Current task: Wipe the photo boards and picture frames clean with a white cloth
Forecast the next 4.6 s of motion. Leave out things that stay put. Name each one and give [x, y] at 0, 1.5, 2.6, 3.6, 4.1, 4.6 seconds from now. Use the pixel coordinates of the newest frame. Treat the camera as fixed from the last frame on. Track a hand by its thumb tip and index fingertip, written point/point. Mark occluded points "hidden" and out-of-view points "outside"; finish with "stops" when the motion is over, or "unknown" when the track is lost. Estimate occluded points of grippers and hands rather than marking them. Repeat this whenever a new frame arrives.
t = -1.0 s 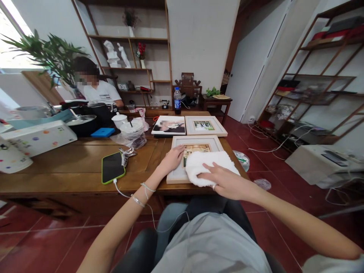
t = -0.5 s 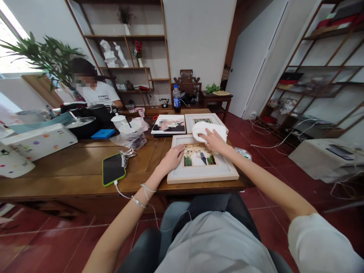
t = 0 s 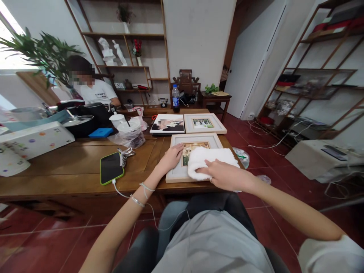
white fluffy cloth: [212, 162] [205, 155] [227, 147] [218, 162] [210, 133] [216, 161]
right hand: [213, 175]/[195, 171] [198, 171]/[187, 165] [226, 149]/[220, 142] [223, 179]/[205, 172] [210, 143]/[199, 138] [220, 176]/[201, 170]

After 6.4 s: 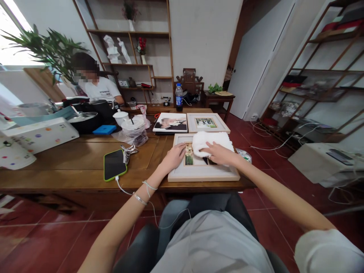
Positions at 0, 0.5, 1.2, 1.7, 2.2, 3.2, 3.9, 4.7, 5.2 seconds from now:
white fluffy cloth: [213, 143] [214, 156] [214, 158] [210, 145] [211, 151] [205, 145] [210, 146] [223, 161] [202, 166]
right hand: [212, 155]/[199, 152] [216, 172]/[199, 163] [217, 169]/[200, 167] [209, 158]/[196, 151] [212, 162]/[198, 161] [203, 156]/[191, 153] [209, 158]/[195, 152] [220, 173]/[206, 173] [196, 182]/[185, 174]

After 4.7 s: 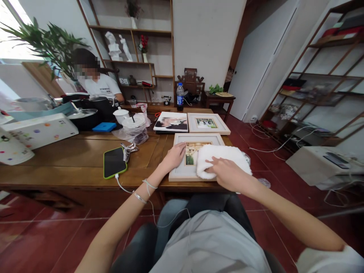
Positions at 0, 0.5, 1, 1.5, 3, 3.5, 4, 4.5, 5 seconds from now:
white fluffy cloth: [223, 162] [203, 165] [226, 163] [223, 105] [227, 119] [223, 155] [217, 142] [219, 155] [213, 137]
left hand: [186, 149]/[188, 145] [187, 146]/[190, 146] [188, 150]/[190, 147] [191, 155]/[190, 147] [191, 155]/[190, 148] [191, 156]/[190, 148] [188, 151]/[189, 144] stops
right hand: [220, 173]/[206, 173] [197, 181]/[185, 174] [218, 177]/[208, 173] [220, 127]/[214, 119] [227, 134]/[216, 126] [223, 166]/[209, 161] [217, 154]/[204, 145] [222, 167]/[204, 162] [211, 148]/[201, 139]

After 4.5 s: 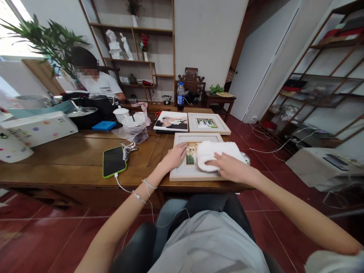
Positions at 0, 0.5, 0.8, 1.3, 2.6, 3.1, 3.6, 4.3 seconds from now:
white fluffy cloth: [220, 155] [213, 137] [212, 142] [214, 157] [211, 141] [215, 170] [207, 137] [212, 163]
right hand: [222, 167]/[204, 163] [212, 148]/[201, 139] [212, 153]/[199, 147] [216, 172]/[201, 162] [203, 153]/[194, 152] [227, 184]/[207, 192] [209, 150]/[194, 145] [219, 177]/[200, 172]

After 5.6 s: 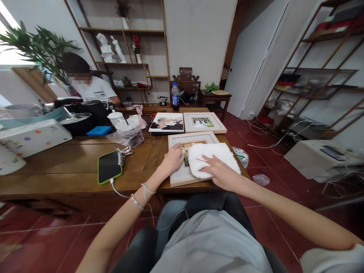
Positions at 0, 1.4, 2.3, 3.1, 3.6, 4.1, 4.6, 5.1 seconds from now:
white fluffy cloth: [213, 160] [212, 132] [213, 139] [217, 167] [211, 136] [212, 156] [209, 142] [206, 147]
right hand: [218, 174]/[198, 170] [211, 143]/[200, 137] [213, 151]/[201, 144] [222, 182]/[201, 175] [209, 146]/[199, 140] [215, 167]/[200, 167] [208, 153]/[197, 147] [207, 159]/[194, 157]

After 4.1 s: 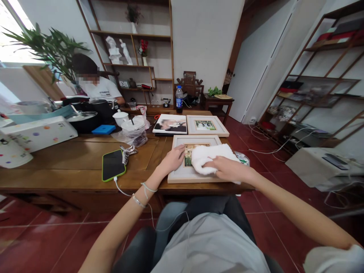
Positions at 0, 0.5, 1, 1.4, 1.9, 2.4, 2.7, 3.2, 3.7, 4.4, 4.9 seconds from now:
white fluffy cloth: [214, 159] [211, 145] [209, 150] [209, 165] [205, 140] [214, 171] [207, 141] [209, 163] [209, 150] [212, 138] [215, 171]
right hand: [217, 170]/[202, 169] [210, 156]/[199, 150] [209, 162]/[196, 159] [208, 180]/[193, 170] [207, 152]/[194, 149] [219, 185]/[199, 181] [206, 152]/[194, 148] [210, 175]/[194, 176] [208, 162]/[194, 158] [208, 148]/[200, 147] [216, 186]/[198, 183]

